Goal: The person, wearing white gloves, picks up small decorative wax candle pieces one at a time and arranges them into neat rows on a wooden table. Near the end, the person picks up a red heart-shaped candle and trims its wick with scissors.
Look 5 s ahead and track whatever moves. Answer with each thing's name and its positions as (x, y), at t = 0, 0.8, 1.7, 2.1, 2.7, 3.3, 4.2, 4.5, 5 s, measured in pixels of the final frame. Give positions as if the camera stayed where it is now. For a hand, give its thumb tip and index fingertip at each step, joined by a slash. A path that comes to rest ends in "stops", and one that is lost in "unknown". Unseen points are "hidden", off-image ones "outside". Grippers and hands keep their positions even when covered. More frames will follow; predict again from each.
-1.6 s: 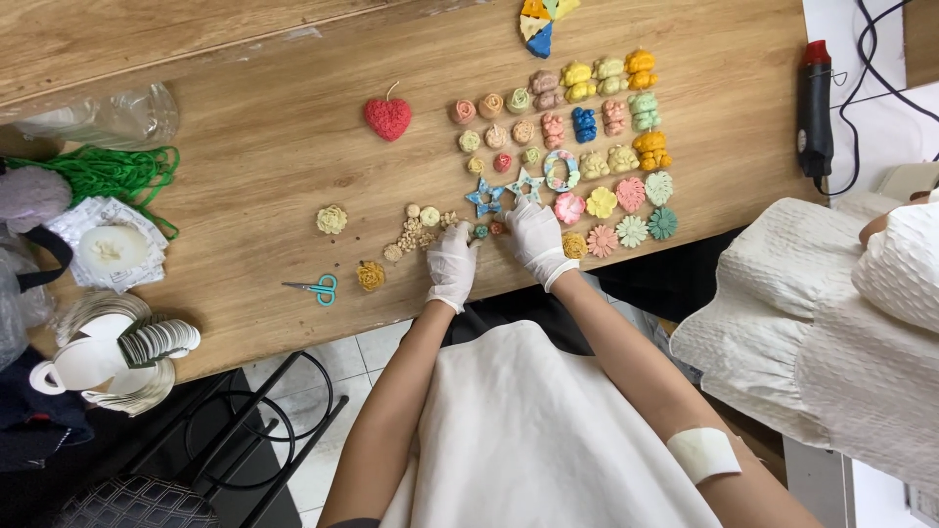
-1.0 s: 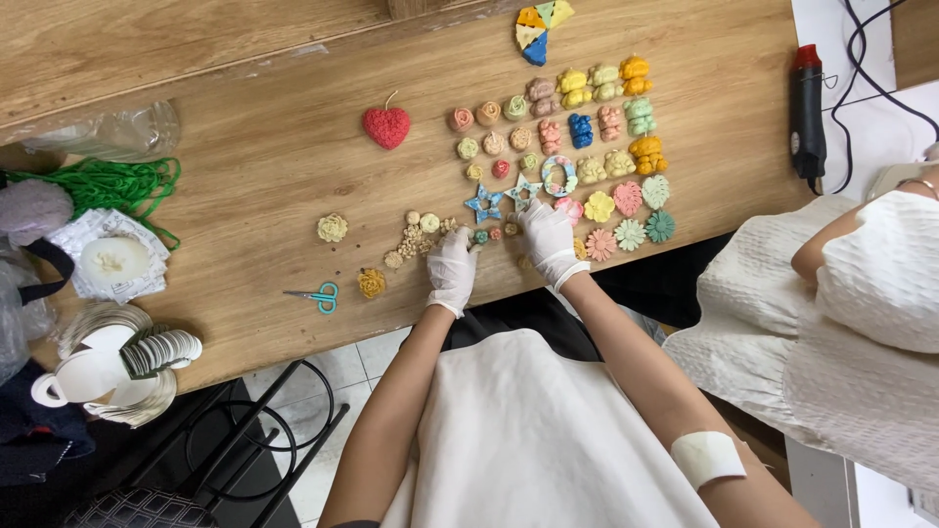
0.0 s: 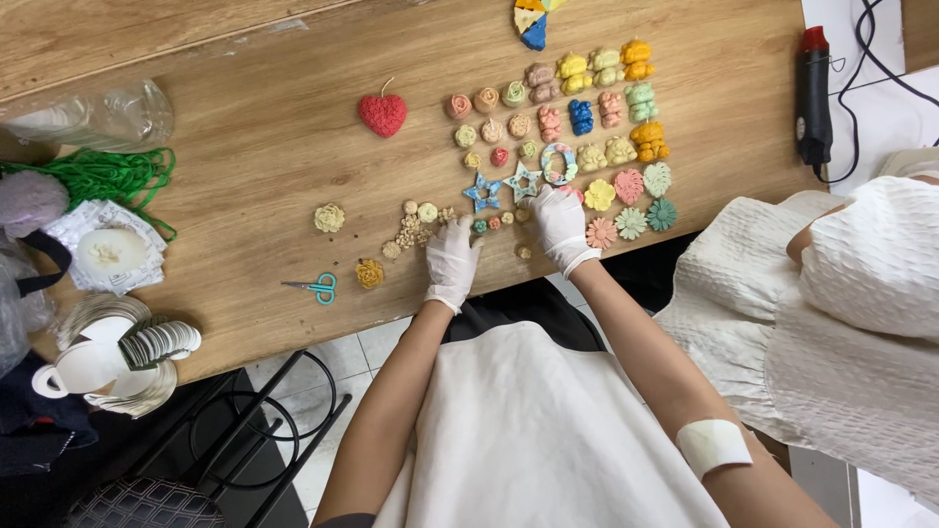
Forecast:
tiny peach rosebud candle: (409, 207) (409, 207) (409, 207) (410, 204) (513, 255) (561, 244) (538, 206) stops
tiny cream rosebud candle: (524, 252) (523, 242) (539, 210) (526, 211) stops
left hand: (482, 241)/(471, 222) (502, 228)/(500, 202) (435, 253)/(419, 225) (411, 212)/(409, 188) (533, 270)/(520, 245) (525, 281)/(511, 256) (490, 232)/(477, 198) (525, 223)/(520, 194) (525, 217)/(523, 197)
right hand: (541, 212)/(532, 203) (521, 253)/(525, 235) (536, 223)/(537, 198) (554, 237)/(554, 204) (530, 287)/(530, 241) (556, 250)/(560, 236) (540, 219)/(534, 199) stops

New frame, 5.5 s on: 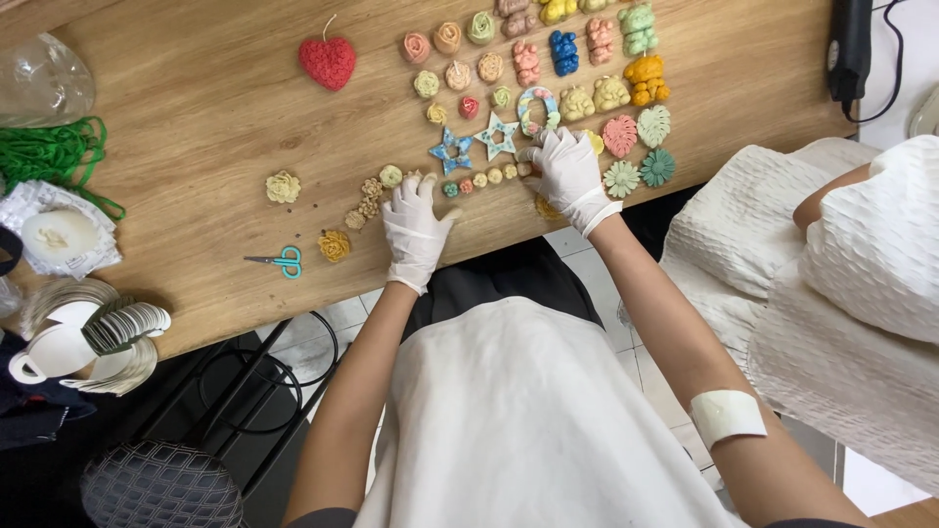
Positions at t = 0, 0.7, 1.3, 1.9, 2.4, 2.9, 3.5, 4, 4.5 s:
small beige round flower candle: (355, 220) (355, 220) (355, 220) (355, 220) (355, 220) (357, 230) (376, 235) (460, 209) (460, 203)
beige blossom cluster candle: (414, 176) (414, 176) (414, 176) (414, 176) (414, 176) (424, 189) (463, 204) (491, 203) (481, 195)
left hand: (460, 212)/(432, 173) (475, 201)/(429, 170) (474, 201)/(427, 169) (465, 218)/(418, 183) (347, 261)/(315, 242) (373, 245)/(346, 216) (385, 245)/(365, 224) (470, 222)/(455, 205) (467, 216)/(451, 201)
right hand: (527, 181)/(524, 156) (526, 186)/(524, 155) (527, 185)/(527, 157) (530, 216)/(533, 173) (432, 230)/(433, 208) (434, 182)/(434, 175) (456, 222)/(467, 195) (485, 212)/(496, 198) (486, 207)/(492, 188)

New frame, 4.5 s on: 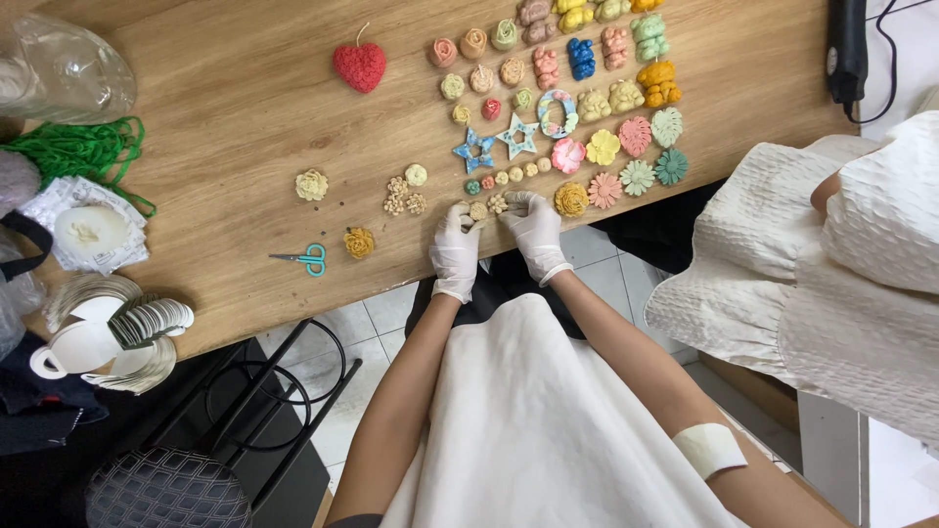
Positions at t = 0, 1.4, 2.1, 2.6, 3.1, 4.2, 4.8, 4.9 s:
beige blossom cluster candle: (395, 204) (390, 210) (501, 211) (508, 203) (510, 197) stops
beige blossom cluster candle: (415, 202) (411, 207) (526, 203) (525, 197) (528, 190) (527, 186) (535, 193) (535, 193)
left hand: (484, 224)/(469, 209) (404, 220)/(380, 197) (503, 226)/(496, 198) (508, 217)/(502, 188) (510, 215)/(501, 186) (501, 220)/(492, 197) (378, 264)/(361, 245) (379, 274)/(362, 256)
right hand: (502, 215)/(508, 197) (411, 222)/(419, 198) (520, 217)/(533, 192) (520, 212)/(534, 186) (521, 204)/(541, 177) (526, 207)/(543, 180) (401, 198)/(391, 159) (403, 202)/(404, 176)

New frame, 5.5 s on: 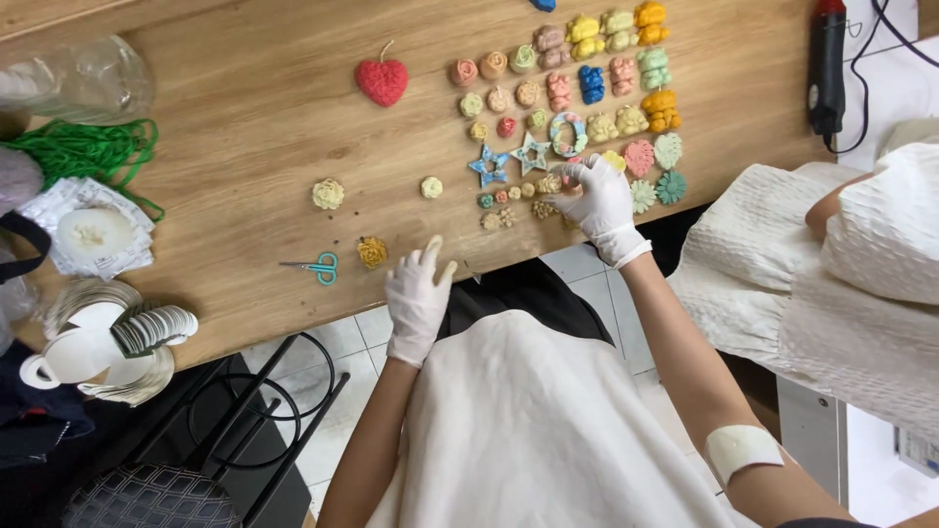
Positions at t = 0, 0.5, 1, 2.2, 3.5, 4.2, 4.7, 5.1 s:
golden yellow rose candle: (371, 251) (371, 251) (371, 251) (371, 251) (457, 250) (551, 237) stops
beige blossom cluster candle: (549, 183) (527, 203) (527, 203) (516, 211) stops
left hand: (454, 265)/(436, 238) (493, 245)/(477, 230) (495, 248)/(478, 235) (493, 239)/(472, 213) (467, 264)/(448, 223) (541, 252)/(549, 205) (407, 233)/(372, 203) (345, 200)/(301, 176)
right hand: (545, 202)/(563, 180) (527, 219)/(525, 194) (528, 219)/(528, 191) (554, 221)/(572, 191) (560, 295)/(563, 278) (544, 259)/(542, 256) (540, 264)/(561, 233) (537, 252)/(553, 224)

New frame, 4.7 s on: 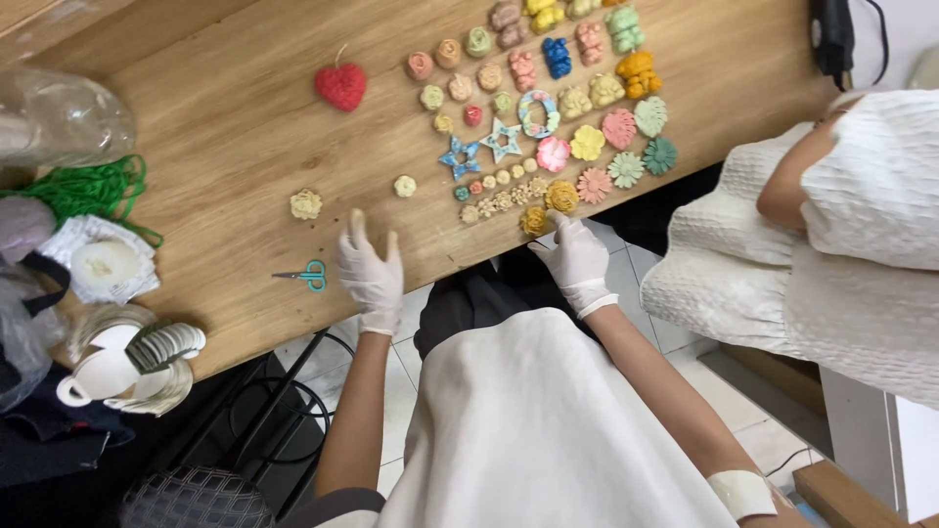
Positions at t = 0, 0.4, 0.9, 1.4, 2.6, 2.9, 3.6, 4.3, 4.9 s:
golden yellow rose candle: (534, 220) (530, 224) (404, 239) (422, 236) stops
cream peony candle: (305, 204) (307, 207) (355, 212) (504, 231) (455, 284) (477, 263) (520, 224) stops
small pale round flower candle: (405, 186) (405, 186) (405, 186) (405, 186) (535, 226) (535, 213) stops
left hand: (393, 234)/(353, 209) (333, 208)/(286, 191) (379, 221)/(337, 193) (508, 250)/(498, 207) (469, 300)/(437, 263) (487, 279)/(462, 236) (523, 244)/(510, 201) stops
right hand: (531, 250)/(550, 217) (528, 238)/(541, 207) (421, 240)/(415, 225) (531, 290)/(533, 268) (530, 238)/(541, 214) (534, 228)/(542, 199) (538, 228)/(537, 197) (536, 228)/(551, 170) (532, 231)/(548, 178)

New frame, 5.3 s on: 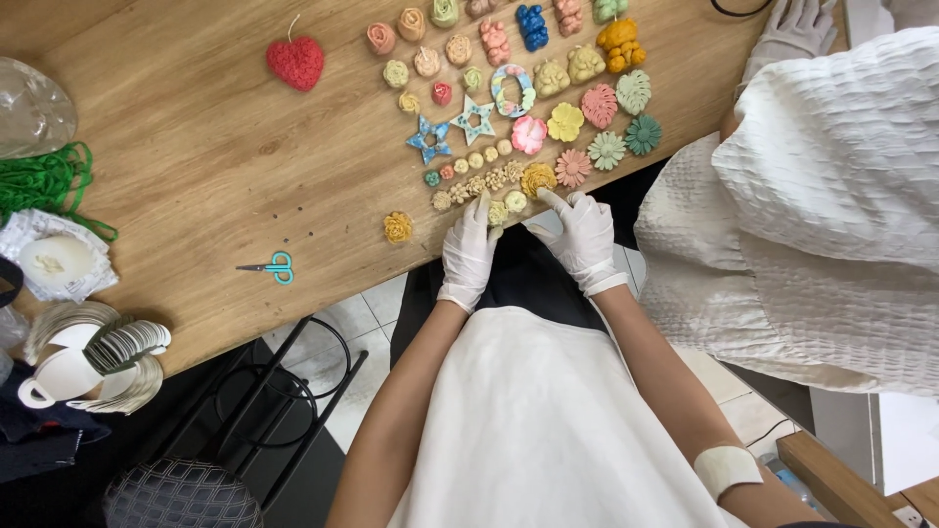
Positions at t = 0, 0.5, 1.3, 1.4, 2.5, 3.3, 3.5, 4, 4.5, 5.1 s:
golden yellow rose candle: (398, 226) (395, 220) (462, 227) (463, 228) (464, 226) (461, 205) stops
left hand: (498, 231)/(483, 190) (442, 242)/(410, 208) (477, 248)/(454, 215) (474, 246)/(451, 217) (474, 240)/(441, 219) (472, 246)/(430, 228) (440, 260)/(412, 245) (296, 246)/(230, 221) (290, 221)/(275, 217) (318, 79)/outside
right hand: (531, 230)/(542, 190) (520, 240)/(529, 218) (505, 254)/(505, 237) (506, 258)/(505, 240) (503, 250)/(502, 231) (507, 263)/(502, 245) (509, 268)/(506, 253) (464, 277)/(465, 264) (440, 300)/(448, 287) (456, 315)/(465, 303)

